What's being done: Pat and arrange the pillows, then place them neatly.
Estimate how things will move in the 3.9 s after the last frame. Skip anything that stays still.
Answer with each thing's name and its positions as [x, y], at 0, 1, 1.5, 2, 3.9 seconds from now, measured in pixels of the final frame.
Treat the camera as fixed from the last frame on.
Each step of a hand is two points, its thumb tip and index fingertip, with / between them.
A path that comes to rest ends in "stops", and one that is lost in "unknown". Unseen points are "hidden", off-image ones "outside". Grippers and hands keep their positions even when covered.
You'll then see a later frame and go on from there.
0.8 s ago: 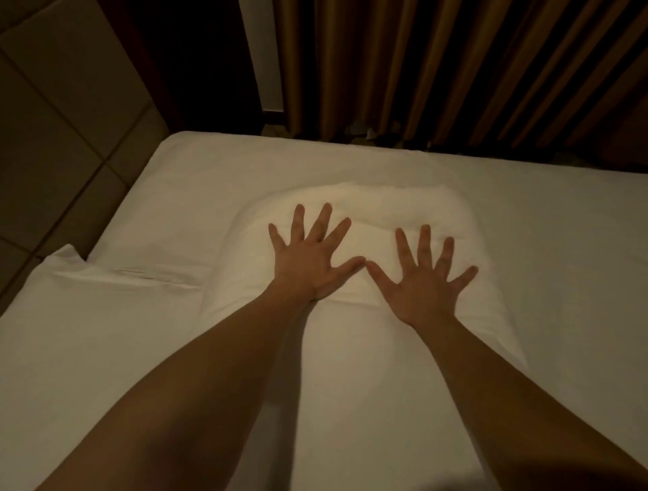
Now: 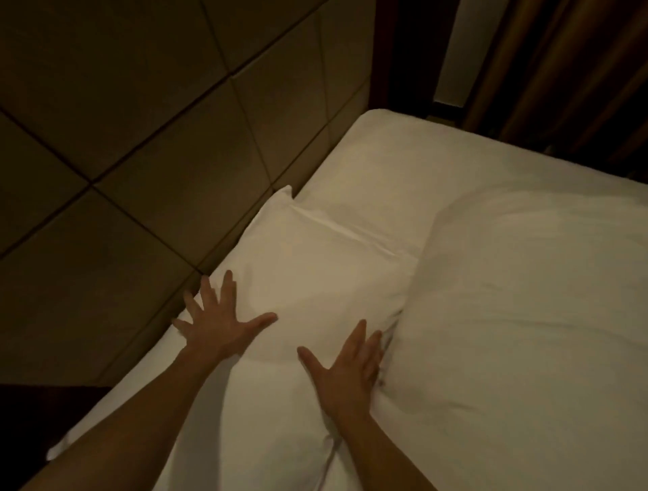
white pillow in a loose pillowcase: [273, 349] [331, 440] hidden outside outside
left hand: [273, 311]/[224, 273] [258, 171]/[171, 211] outside outside outside/[547, 314]
right hand: [300, 345]/[368, 321] [391, 266]/[564, 133] unknown

